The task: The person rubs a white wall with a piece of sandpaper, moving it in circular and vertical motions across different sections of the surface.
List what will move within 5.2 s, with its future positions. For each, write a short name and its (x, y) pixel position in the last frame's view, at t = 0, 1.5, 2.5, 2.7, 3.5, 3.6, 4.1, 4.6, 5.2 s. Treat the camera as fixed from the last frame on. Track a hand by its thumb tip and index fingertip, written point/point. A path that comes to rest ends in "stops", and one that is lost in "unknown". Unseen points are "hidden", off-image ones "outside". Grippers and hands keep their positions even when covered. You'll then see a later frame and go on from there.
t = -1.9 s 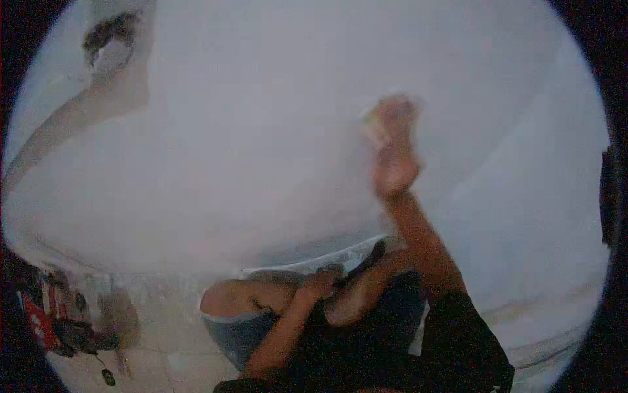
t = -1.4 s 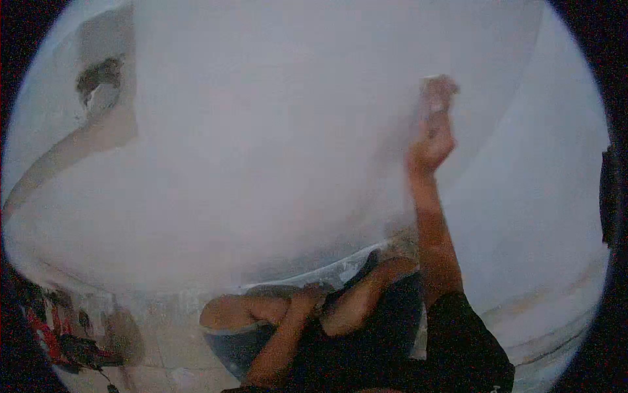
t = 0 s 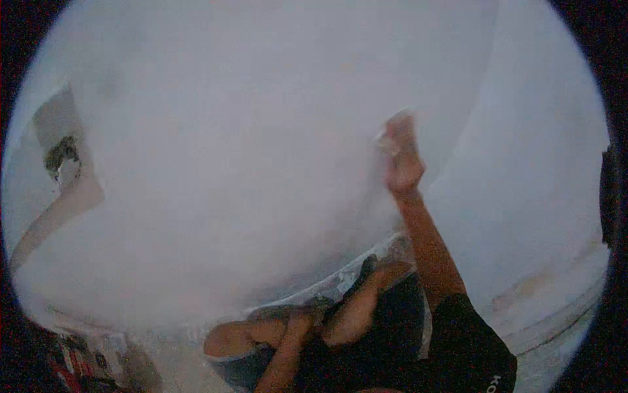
small folded piece of sandpaper: (391, 136) (321, 166) (252, 140) (373, 23) (271, 115) (309, 142) (336, 156) (346, 172) (394, 138)
right hand: (393, 141)/(387, 120) (323, 171)/(309, 143) (269, 141)/(251, 110) (364, 30)/(371, 8) (285, 129)/(273, 98) (313, 153)/(302, 128) (343, 164)/(342, 138) (349, 173)/(347, 152) (388, 144)/(390, 125)

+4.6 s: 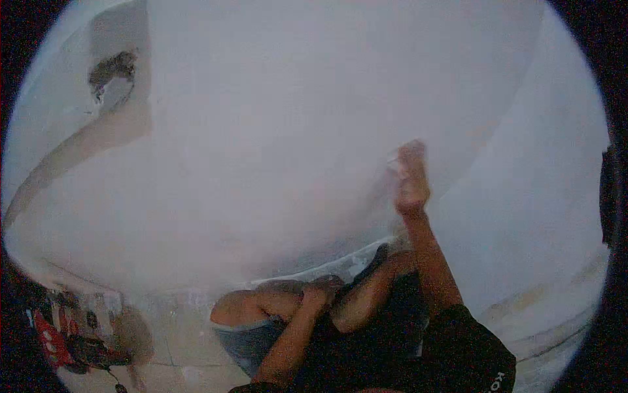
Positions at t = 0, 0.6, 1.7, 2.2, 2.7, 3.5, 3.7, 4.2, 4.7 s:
small folded piece of sandpaper: (399, 163) (445, 139) (452, 110) (448, 114) (426, 127) (402, 109) (442, 108) (456, 109) (462, 112)
right hand: (403, 164)/(403, 143) (439, 144)/(443, 126) (436, 110)/(443, 93) (444, 118)/(451, 100) (425, 132)/(431, 111) (417, 112)/(425, 88) (430, 113)/(436, 94) (452, 113)/(458, 98) (458, 114)/(464, 100)

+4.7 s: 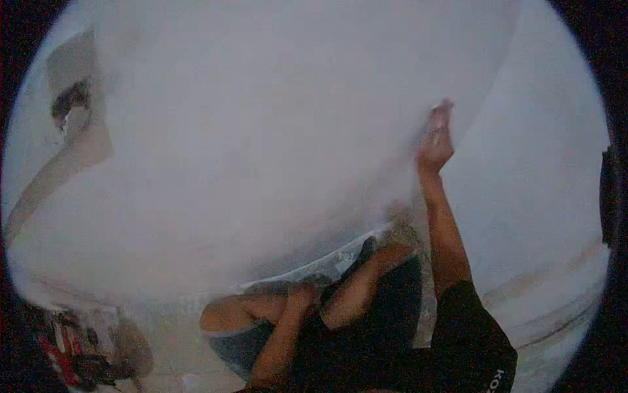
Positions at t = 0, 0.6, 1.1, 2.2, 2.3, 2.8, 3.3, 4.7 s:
small folded piece of sandpaper: (439, 115) (440, 60) (448, 72) (440, 79) (396, 83) (395, 81) (400, 95) (341, 140)
left hand: (323, 286)/(320, 274) (318, 280)/(312, 268) (314, 284)/(310, 273) (311, 296)/(308, 287) (313, 292)/(310, 279) (316, 284)/(310, 274) stops
right hand: (434, 118)/(441, 102) (433, 64)/(441, 51) (432, 73)/(440, 60) (434, 84)/(438, 67) (391, 94)/(392, 72) (390, 91)/(398, 69) (393, 106)/(399, 86) (345, 143)/(339, 119)

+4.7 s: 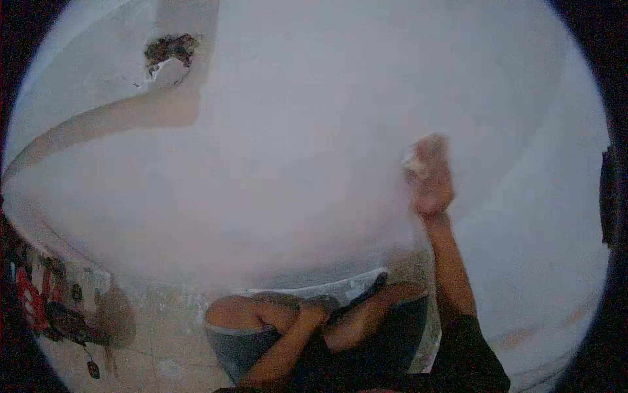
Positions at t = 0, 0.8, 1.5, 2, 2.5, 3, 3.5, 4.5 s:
small folded piece of sandpaper: (418, 159) (399, 190) (425, 210) (432, 217) (450, 199) (480, 177) (498, 152) (502, 159)
right hand: (420, 163)/(422, 138) (399, 205)/(404, 183) (412, 207)/(422, 197) (418, 223)/(428, 212) (440, 207)/(452, 192) (473, 185)/(482, 170) (487, 161)/(497, 146) (493, 169)/(501, 151)

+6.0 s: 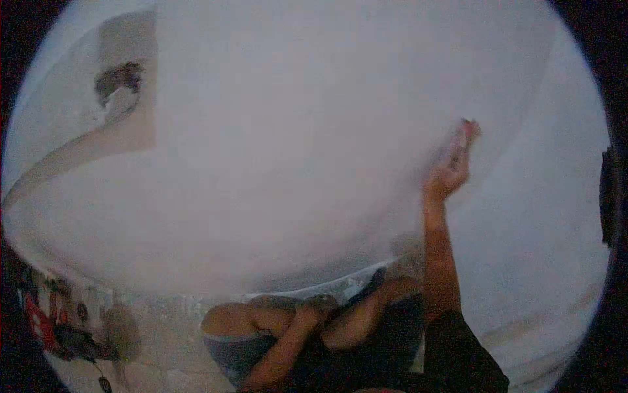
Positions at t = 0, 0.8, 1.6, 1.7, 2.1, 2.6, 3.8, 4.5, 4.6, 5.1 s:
small folded piece of sandpaper: (465, 134) (446, 180) (457, 146) (431, 163) (462, 152) (469, 149) (457, 158) (436, 197) (470, 181) (461, 192)
left hand: (328, 303)/(329, 291) (322, 313)/(326, 302) (327, 308)/(323, 299) (329, 309)/(327, 298) (325, 307)/(319, 299) (324, 304)/(317, 297) (332, 310)/(334, 295) (347, 308)/(346, 297) (350, 306)/(345, 298) (348, 304)/(345, 293)
right hand: (454, 139)/(465, 123) (444, 185)/(453, 167) (451, 153)/(459, 136) (428, 172)/(436, 154) (454, 157)/(464, 144) (461, 154)/(469, 144) (452, 164)/(461, 150) (432, 204)/(438, 187) (463, 184)/(469, 171) (455, 193)/(463, 179)

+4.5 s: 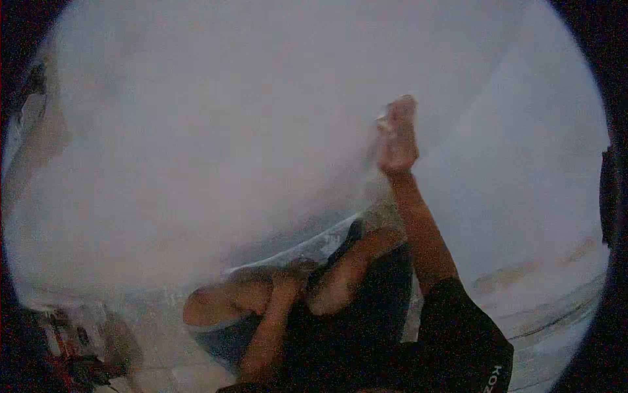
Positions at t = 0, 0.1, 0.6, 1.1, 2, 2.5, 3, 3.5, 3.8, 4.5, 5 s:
small folded piece of sandpaper: (389, 118) (436, 96) (424, 110) (405, 122) (365, 107) (362, 88) (432, 38) outside (451, 58) outside (436, 15)
left hand: (310, 274)/(307, 260) (313, 271)/(307, 262) (310, 269)/(305, 256) (308, 272)/(301, 259) (312, 279)/(308, 269) (317, 265)/(310, 256) (321, 269)/(314, 255) (310, 273)/(305, 261) (298, 273)/(296, 259) (287, 271)/(290, 258) (282, 283)/(283, 270)
right hand: (384, 128)/(389, 105) (426, 100)/(432, 83) (415, 112)/(425, 93) (403, 130)/(409, 106) (380, 107)/(376, 80) (373, 107)/(363, 75) (429, 52)/(434, 29) (402, 20)/outside (430, 55)/(442, 41) outside (423, 25)/(436, 8)

